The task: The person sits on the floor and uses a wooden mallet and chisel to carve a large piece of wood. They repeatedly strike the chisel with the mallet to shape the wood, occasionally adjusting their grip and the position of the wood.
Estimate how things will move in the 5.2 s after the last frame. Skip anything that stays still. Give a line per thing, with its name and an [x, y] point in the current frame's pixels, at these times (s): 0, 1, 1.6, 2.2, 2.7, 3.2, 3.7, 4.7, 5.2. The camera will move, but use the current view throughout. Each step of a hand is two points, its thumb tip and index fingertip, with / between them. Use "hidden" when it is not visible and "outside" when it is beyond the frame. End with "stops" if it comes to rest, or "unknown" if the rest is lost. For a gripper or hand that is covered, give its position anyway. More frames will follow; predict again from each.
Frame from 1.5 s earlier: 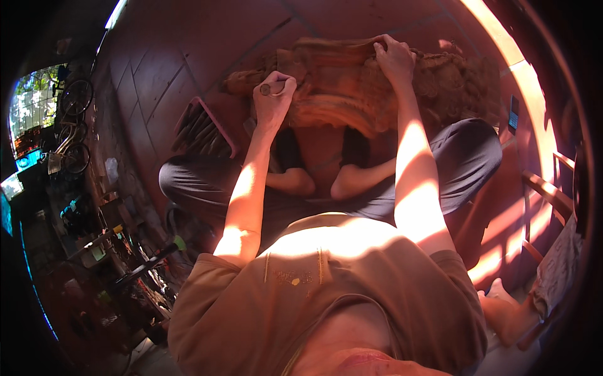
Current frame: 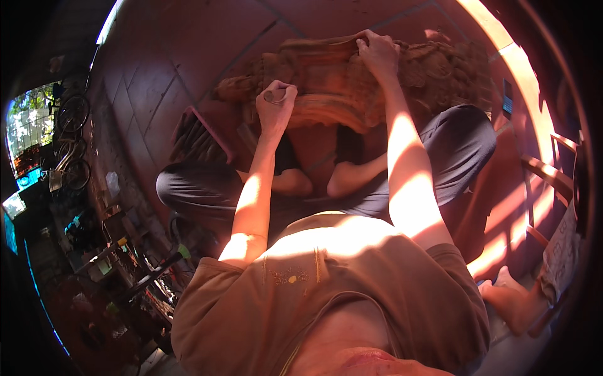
wooden-handled carving chisel: [276, 95] [304, 92] [286, 92] [266, 90] [290, 81] [265, 78] [262, 83] [285, 86] [284, 104]
left hand: [292, 86]/[293, 90] [318, 93]/[316, 89] [302, 93]/[302, 91] [283, 91]/[282, 88] [304, 87]/[307, 83] [282, 81]/[283, 78] [284, 84]/[285, 82] [302, 82]/[301, 77] [298, 95]/[296, 93]

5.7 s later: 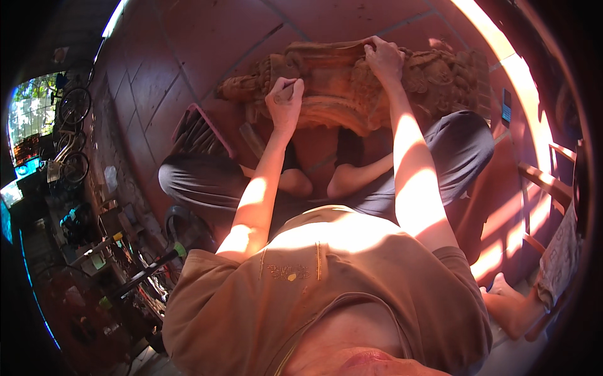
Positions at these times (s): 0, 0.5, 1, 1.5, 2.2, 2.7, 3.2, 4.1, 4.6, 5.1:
wooden-handled carving chisel: [285, 92] [289, 84] [281, 86] [288, 104] [281, 93] [297, 85] [352, 73] [346, 68] [377, 66] [359, 57]
left hand: [300, 81]/[297, 84] [301, 74]/[300, 75] [298, 76]/[298, 80] [302, 90]/[300, 93] [300, 83]/[298, 88] [314, 77]/[305, 79] [312, 73]/[306, 64] [284, 57]/[274, 56] stops
right hand: [367, 44]/[366, 43] [365, 44]/[365, 43] [367, 44]/[366, 43] [367, 44]/[366, 43] [367, 44]/[365, 42] [321, 68]/[323, 55] [338, 74]/[342, 68] [328, 72]/[328, 69] [358, 72]/[359, 67] [339, 62]/[340, 58]

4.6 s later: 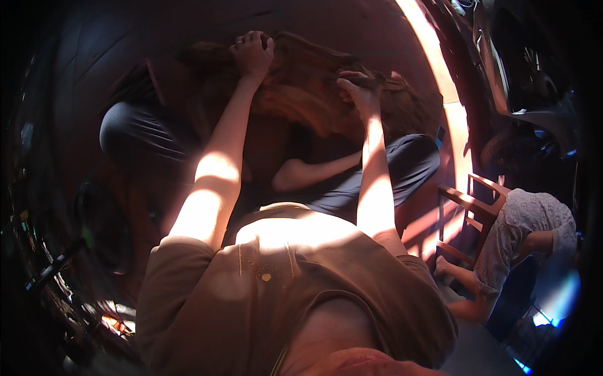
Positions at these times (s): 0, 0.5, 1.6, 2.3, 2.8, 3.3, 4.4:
wooden-handled carving chisel: [358, 81] [348, 68] [368, 63] [348, 56] [347, 58] [355, 64] [324, 65]
right hand: [339, 80]/[340, 76] [328, 65]/[330, 62] [352, 65]/[352, 63] [330, 57]/[330, 56] [330, 63]/[330, 58] [340, 69]/[340, 66] [306, 70]/[307, 66]

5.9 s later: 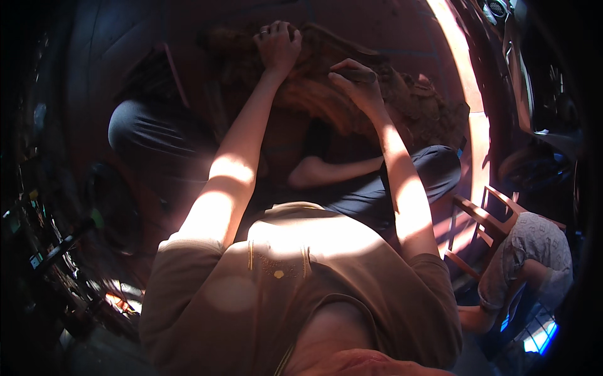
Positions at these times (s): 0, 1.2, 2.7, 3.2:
wooden-handled carving chisel: [353, 74] [385, 82] [365, 71] [379, 79]
right hand: [333, 78]/[335, 73] [365, 88]/[366, 85] [343, 73]/[344, 72] [356, 80]/[357, 80]

